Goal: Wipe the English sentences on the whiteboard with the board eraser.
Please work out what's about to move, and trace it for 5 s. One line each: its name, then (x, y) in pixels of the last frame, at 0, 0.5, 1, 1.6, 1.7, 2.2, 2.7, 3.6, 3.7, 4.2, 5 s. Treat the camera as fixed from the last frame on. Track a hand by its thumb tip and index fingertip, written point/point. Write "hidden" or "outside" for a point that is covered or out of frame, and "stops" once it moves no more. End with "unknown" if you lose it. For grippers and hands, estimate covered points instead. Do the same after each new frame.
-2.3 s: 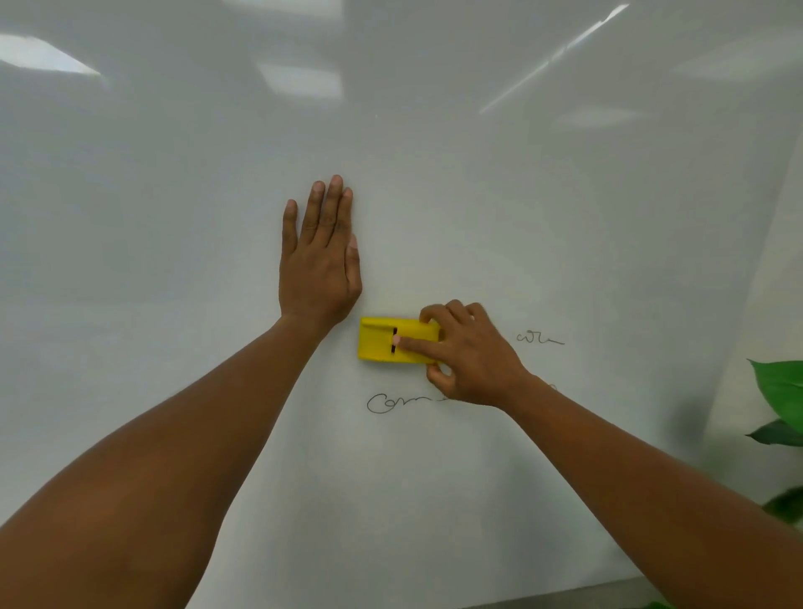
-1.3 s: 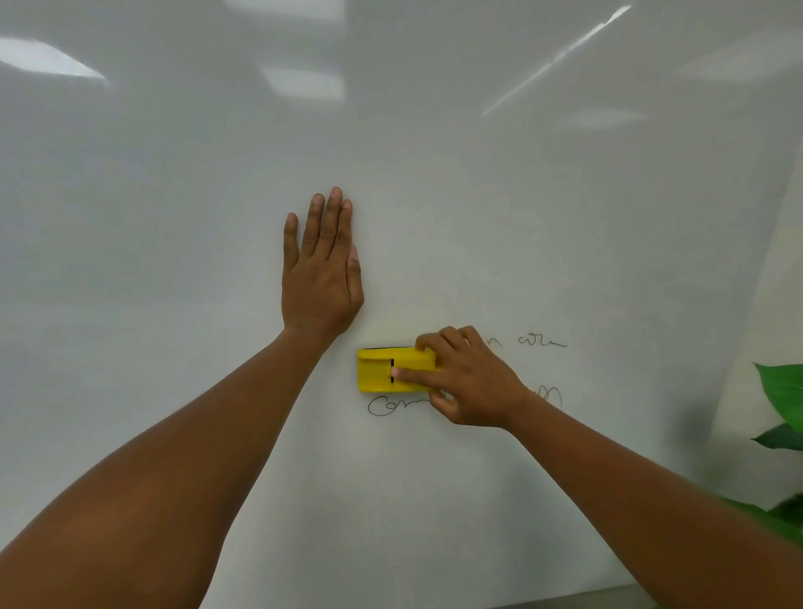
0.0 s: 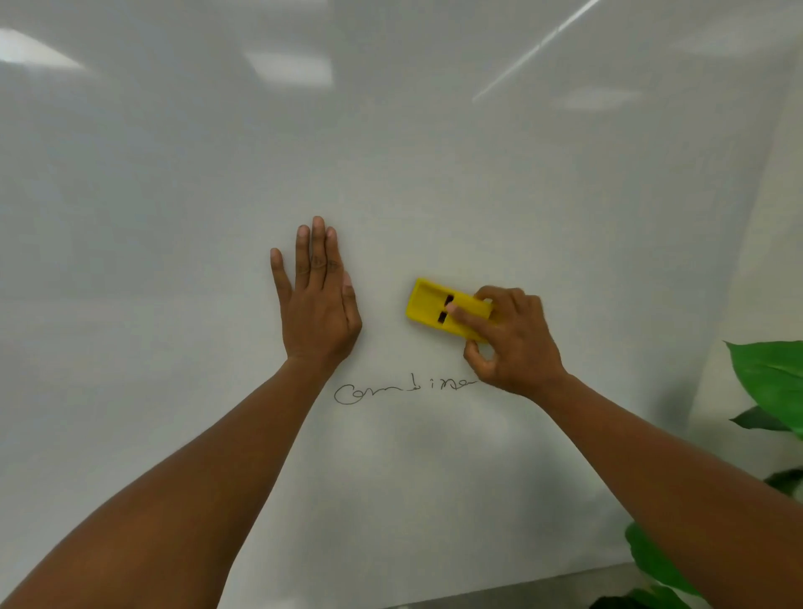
yellow board eraser: (449, 309) (459, 329) (495, 327) (508, 299) (528, 282) (488, 304) (549, 342) (510, 384) (508, 388) (472, 386) (482, 398)
left hand: (337, 274)/(321, 228) (338, 277)/(321, 230) (339, 277)/(322, 231) (340, 279)/(323, 233) (339, 280)/(323, 234) (340, 281)/(324, 235) (340, 288)/(325, 244) (341, 299)/(326, 254) (342, 299)/(327, 254) (339, 303)/(328, 258) (320, 315)/(317, 269)
right hand: (470, 337)/(451, 300) (485, 348)/(457, 320) (516, 351)/(498, 317) (513, 333)/(513, 288) (521, 320)/(534, 274) (506, 340)/(493, 299) (533, 375)/(556, 338) (481, 403)/(523, 381) (478, 406)/(520, 384) (447, 407)/(483, 378) (453, 413)/(495, 394)

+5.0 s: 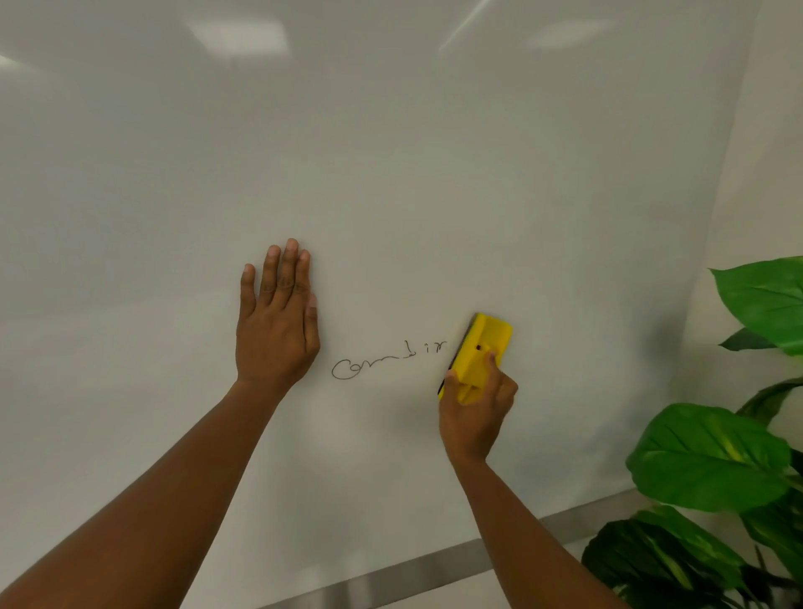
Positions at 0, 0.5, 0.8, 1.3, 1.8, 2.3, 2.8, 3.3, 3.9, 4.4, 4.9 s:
yellow board eraser: (477, 355) (468, 365) (413, 366) (383, 377) (350, 376) (396, 382) (396, 402) (378, 368) (267, 228) (185, 165) (81, 51)
left hand: (303, 295)/(293, 249) (281, 304)/(270, 257) (281, 304)/(268, 258) (268, 308)/(257, 263) (249, 310)/(237, 264) (234, 316)/(224, 270) (206, 315)/(199, 267) (173, 303)/(159, 255) (112, 283)/(85, 232) (49, 259)/(18, 205) (43, 250)/(12, 194)
right hand: (450, 373)/(489, 350) (441, 380)/(480, 359) (396, 391)/(420, 357) (365, 403)/(389, 367) (332, 402)/(358, 367) (360, 387)/(409, 385) (370, 401)/(417, 413) (340, 373)/(391, 376) (251, 266)/(275, 218) (195, 218)/(182, 168) (110, 116)/(86, 50)

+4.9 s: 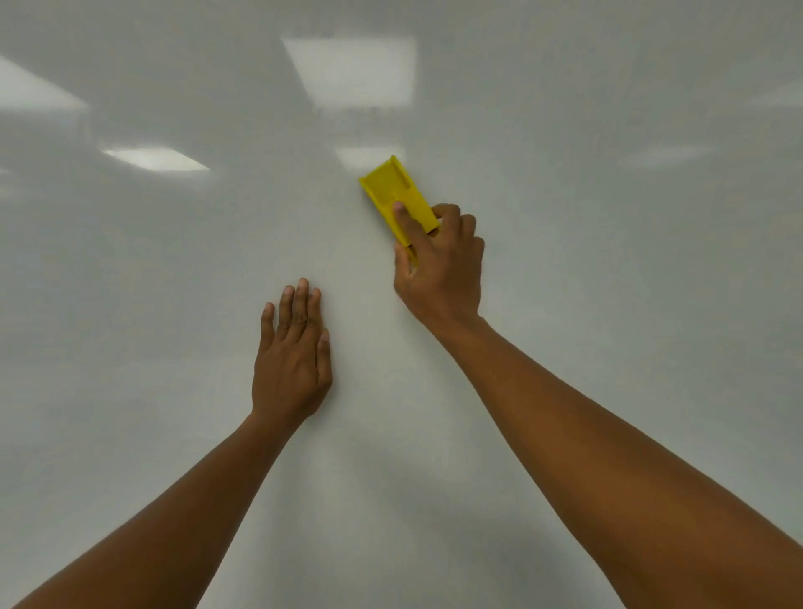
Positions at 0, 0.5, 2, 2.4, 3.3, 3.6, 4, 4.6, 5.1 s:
yellow board eraser: (400, 203) (358, 154) (375, 535) (375, 602) outside outside outside outside outside
left hand: (319, 332)/(308, 289) (324, 320)/(313, 278) (358, 568)/(359, 486) outside/(363, 550) outside outside outside outside outside
right hand: (403, 244)/(402, 203) (367, 198)/(358, 148) (403, 558)/(392, 490) outside/(393, 559) outside outside outside outside outside

